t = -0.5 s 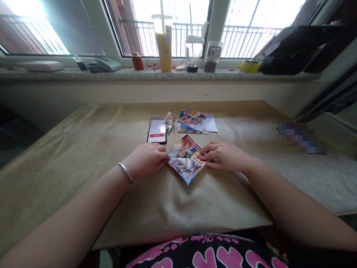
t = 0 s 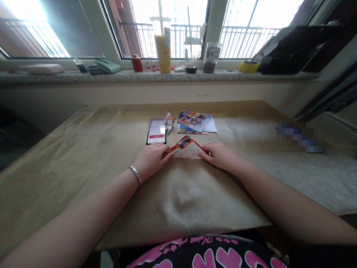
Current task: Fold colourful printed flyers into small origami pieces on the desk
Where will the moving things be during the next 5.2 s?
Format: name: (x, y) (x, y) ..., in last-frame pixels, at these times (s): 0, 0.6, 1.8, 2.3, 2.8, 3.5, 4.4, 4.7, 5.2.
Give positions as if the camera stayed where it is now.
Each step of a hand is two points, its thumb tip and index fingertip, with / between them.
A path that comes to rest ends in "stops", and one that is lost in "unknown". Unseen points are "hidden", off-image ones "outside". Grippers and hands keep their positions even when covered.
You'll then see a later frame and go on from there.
left hand: (174, 155)/(169, 155) (168, 154)/(170, 150) (173, 161)/(178, 158) (175, 165)/(178, 163) (182, 175)/(179, 168) (177, 156)/(172, 160) (176, 156)/(179, 157) (178, 162)/(181, 159) (178, 161)/(179, 157)
right hand: (199, 154)/(205, 157) (203, 158)/(202, 153) (200, 167)/(195, 162) (197, 160)/(196, 164) (192, 164)/(184, 164) (196, 157)/(190, 155) (194, 156)/(190, 156) stops

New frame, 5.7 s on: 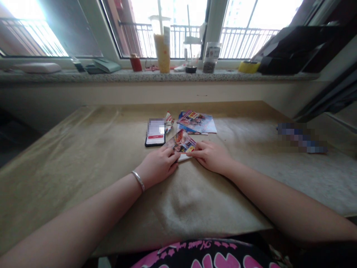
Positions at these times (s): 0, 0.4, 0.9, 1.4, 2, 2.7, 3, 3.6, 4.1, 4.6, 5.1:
left hand: (178, 163)/(181, 156) (178, 162)/(181, 156) (179, 162)/(182, 157) (180, 164)/(182, 157) (182, 166)/(186, 156) (185, 170)/(190, 156) (187, 175)/(191, 156) stops
right hand: (194, 156)/(186, 156) (194, 156)/(186, 156) (194, 156)/(192, 156) (195, 156)/(193, 157) (201, 154)/(198, 157) (197, 159)/(192, 159) (197, 159)/(192, 159) (202, 156)/(199, 159) (205, 155)/(203, 158) (211, 153)/(209, 156) (215, 151)/(213, 155)

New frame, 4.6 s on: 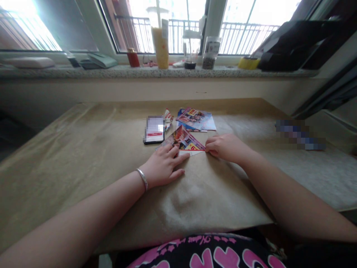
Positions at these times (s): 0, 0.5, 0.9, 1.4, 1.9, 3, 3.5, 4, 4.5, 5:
left hand: (185, 172)/(190, 155) (185, 171)/(189, 155) (185, 171)/(190, 154) (185, 172)/(190, 157) (182, 169)/(187, 158) (171, 163)/(176, 165) (165, 164)/(174, 167) (164, 162)/(172, 168) (162, 162)/(171, 168) (165, 163)/(171, 167)
right hand: (211, 150)/(208, 154) (214, 149)/(213, 152) (203, 154)/(198, 157) (197, 156)/(191, 158) (198, 156)/(192, 158) (199, 156)/(192, 159) (201, 155)/(194, 158) (210, 150)/(202, 156) (216, 147)/(208, 153) (213, 145)/(208, 149)

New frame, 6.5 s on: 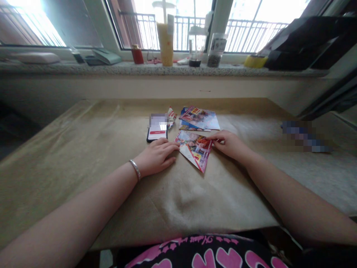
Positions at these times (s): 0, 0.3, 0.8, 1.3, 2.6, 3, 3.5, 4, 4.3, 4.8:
folded colourful flyer square: (195, 149) (192, 153) (191, 152) (196, 147) (199, 145) (202, 143) stops
left hand: (176, 159)/(180, 150) (177, 158)/(183, 150) (179, 167)/(189, 160) (178, 159)/(187, 158) (178, 161)/(185, 153) (179, 165)/(187, 150) (181, 166)/(190, 154) stops
right hand: (214, 142)/(205, 141) (210, 150)/(207, 151) (208, 161)/(207, 164) (207, 159)/(208, 160) (205, 147)/(207, 150) (207, 146)/(211, 150) (208, 146)/(213, 149) (210, 145)/(214, 147) (206, 142)/(205, 136) (193, 150)/(197, 150)

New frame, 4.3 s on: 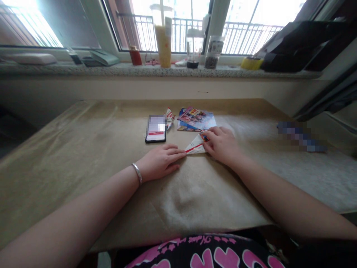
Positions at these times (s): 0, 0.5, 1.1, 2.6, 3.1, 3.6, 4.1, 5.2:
left hand: (179, 165)/(189, 155) (182, 165)/(190, 156) (182, 165)/(189, 157) (176, 160)/(183, 159) (173, 160)/(181, 160) (174, 159)/(183, 156) (177, 162)/(186, 157) (177, 162)/(185, 158)
right hand: (205, 143)/(203, 137) (192, 150)/(195, 151) (192, 151)/(196, 150) (192, 152)/(195, 150) (192, 152)/(195, 150) (191, 151)/(194, 151) (190, 152)/(189, 150) (198, 156)/(193, 158)

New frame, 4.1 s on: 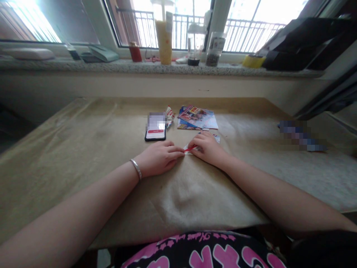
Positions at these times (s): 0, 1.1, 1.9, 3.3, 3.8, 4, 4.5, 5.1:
left hand: (176, 160)/(186, 155) (177, 161)/(185, 157) (178, 161)/(185, 154) (175, 158)/(180, 155) (175, 157)/(179, 155) (175, 157)/(178, 156) (173, 155)/(175, 156) (173, 156)/(172, 157)
right hand: (190, 150)/(189, 149) (198, 155)/(193, 157) (194, 153)/(191, 154) (206, 148)/(204, 151) (213, 148)/(210, 151) (215, 148)/(212, 151) (217, 148)/(213, 151) (216, 146)/(214, 148)

